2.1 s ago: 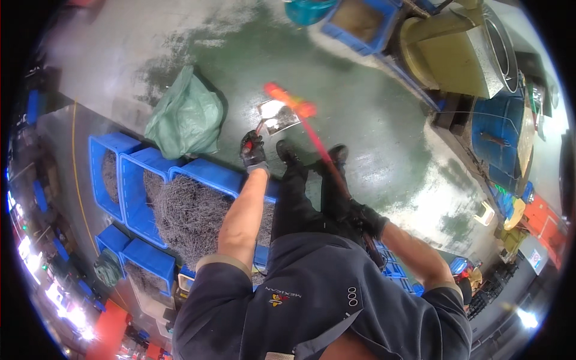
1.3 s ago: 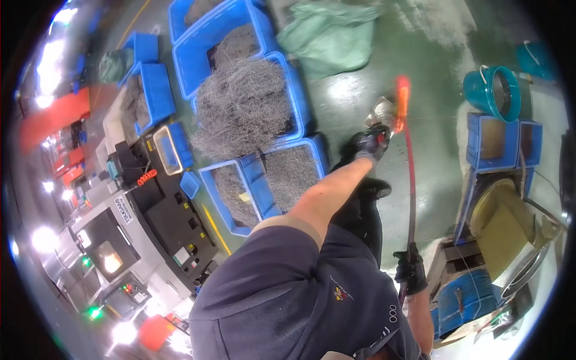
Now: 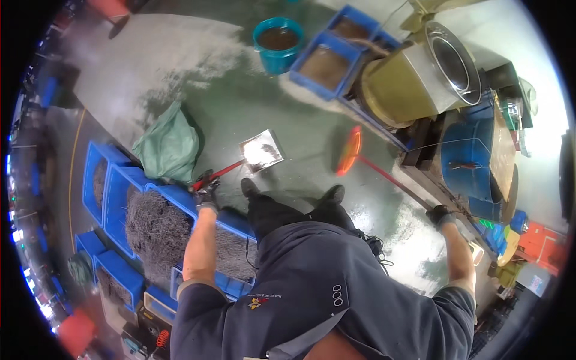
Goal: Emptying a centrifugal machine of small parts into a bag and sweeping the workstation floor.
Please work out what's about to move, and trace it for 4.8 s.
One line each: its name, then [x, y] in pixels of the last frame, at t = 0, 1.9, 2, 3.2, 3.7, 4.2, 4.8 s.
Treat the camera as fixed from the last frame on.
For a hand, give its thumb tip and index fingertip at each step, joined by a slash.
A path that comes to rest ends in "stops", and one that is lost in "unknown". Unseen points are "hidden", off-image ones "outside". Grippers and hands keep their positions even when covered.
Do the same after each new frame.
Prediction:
orange broom with red handle: [378, 170] [315, 154] [284, 162] [270, 122] [260, 111] [215, 98] [276, 104]
metal dustpan with red handle: [258, 152] [310, 216] [296, 224] [237, 198] [225, 179] [215, 164] [209, 159]
left hand: [203, 178]/[206, 170] [282, 283]/[278, 278] [277, 291]/[273, 286] [210, 265]/[212, 259] [205, 253]/[206, 248] [195, 234]/[197, 230] [189, 214]/[192, 211]
right hand: [433, 215]/[432, 213] [371, 174]/[373, 176] [337, 175]/[340, 179] [338, 160]/[345, 169] [315, 146]/[318, 145] [259, 115]/[271, 120] [357, 100]/[354, 99]

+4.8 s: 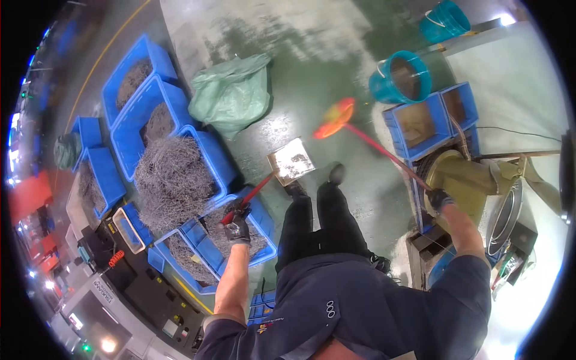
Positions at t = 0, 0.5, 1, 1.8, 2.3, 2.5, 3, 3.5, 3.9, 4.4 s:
orange broom with red handle: [369, 140] [367, 135] [358, 147] [323, 172] [355, 136] [337, 155] [375, 131] [362, 139] [330, 149] [312, 175]
metal dustpan with red handle: [289, 163] [310, 141] [316, 139] [302, 142] [299, 141] [295, 141] [298, 142] [296, 140] [295, 140] [285, 144]
left hand: [237, 206]/[240, 201] [269, 159]/[273, 160] [318, 161]/[313, 159] [306, 161]/[304, 158] [287, 166]/[288, 162] [285, 161]/[287, 158] [281, 169]/[283, 163] [281, 162]/[283, 160] [291, 162]/[292, 160] [285, 167]/[288, 164]
right hand: [431, 199]/[428, 194] [383, 204]/[383, 211] [356, 220]/[347, 229] [351, 257]/[343, 259] [351, 203]/[350, 211] [354, 227]/[346, 244] [381, 196]/[370, 208] [355, 201]/[348, 208] [358, 233]/[346, 246] [337, 252]/[329, 258]

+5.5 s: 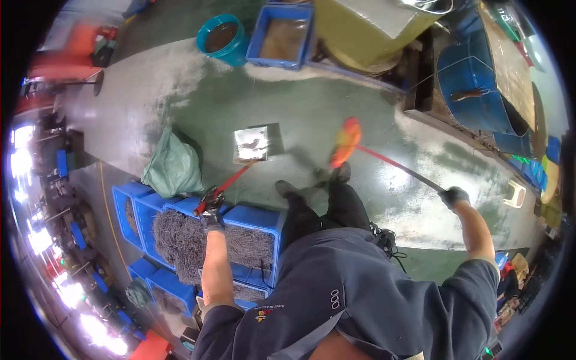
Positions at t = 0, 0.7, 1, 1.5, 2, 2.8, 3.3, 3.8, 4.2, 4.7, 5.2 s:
orange broom with red handle: [378, 156] [351, 112] [418, 150] [307, 191] [424, 145] [452, 147] hidden hidden hidden hidden hidden
metal dustpan with red handle: [250, 147] [269, 152] [270, 159] [256, 178] [297, 194] [336, 156] [353, 138] [265, 133] [201, 139] [146, 131] [119, 150]
left hand: [211, 190]/[214, 187] [226, 211]/[226, 207] [227, 216]/[227, 211] [226, 245]/[224, 236] [266, 258]/[263, 250] [297, 212]/[294, 204] [342, 180]/[339, 171] [281, 150]/[269, 143] [220, 158]/[213, 149] [186, 180]/[187, 178] [169, 171]/[171, 174]
right hand: [439, 193]/[446, 200] [407, 149]/[415, 160] [464, 197]/[468, 206] [367, 192]/[372, 190] [481, 164]/[487, 159] [515, 145]/[516, 136] [363, 177]/[350, 152] [287, 138]/[277, 133] [226, 120]/[225, 121] [158, 101]/[156, 104] [120, 116]/[119, 118]

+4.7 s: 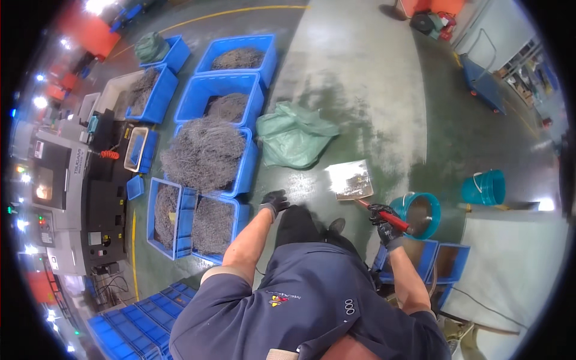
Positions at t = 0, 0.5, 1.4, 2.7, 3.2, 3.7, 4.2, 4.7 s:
metal dustpan with red handle: [351, 182] [331, 101] [289, 105] [257, 107] [294, 151] [324, 239] [299, 267] [291, 321]
green woven bag: [294, 137] [284, 135] [296, 137] [300, 148] stops
left hand: [285, 194]/[287, 190] [293, 136]/[290, 135] [278, 147]/[277, 148] [263, 177]/[263, 172] [268, 181]/[271, 181] [302, 173]/[303, 175] [328, 176]/[327, 179] [330, 224]/[329, 224]
right hand: [380, 214]/[377, 210] [379, 140]/[377, 135] [350, 112]/[339, 112] [300, 108]/[301, 110] [346, 200]/[342, 192] [327, 256]/[334, 250] [307, 307]/[312, 304] [272, 349]/[274, 347]

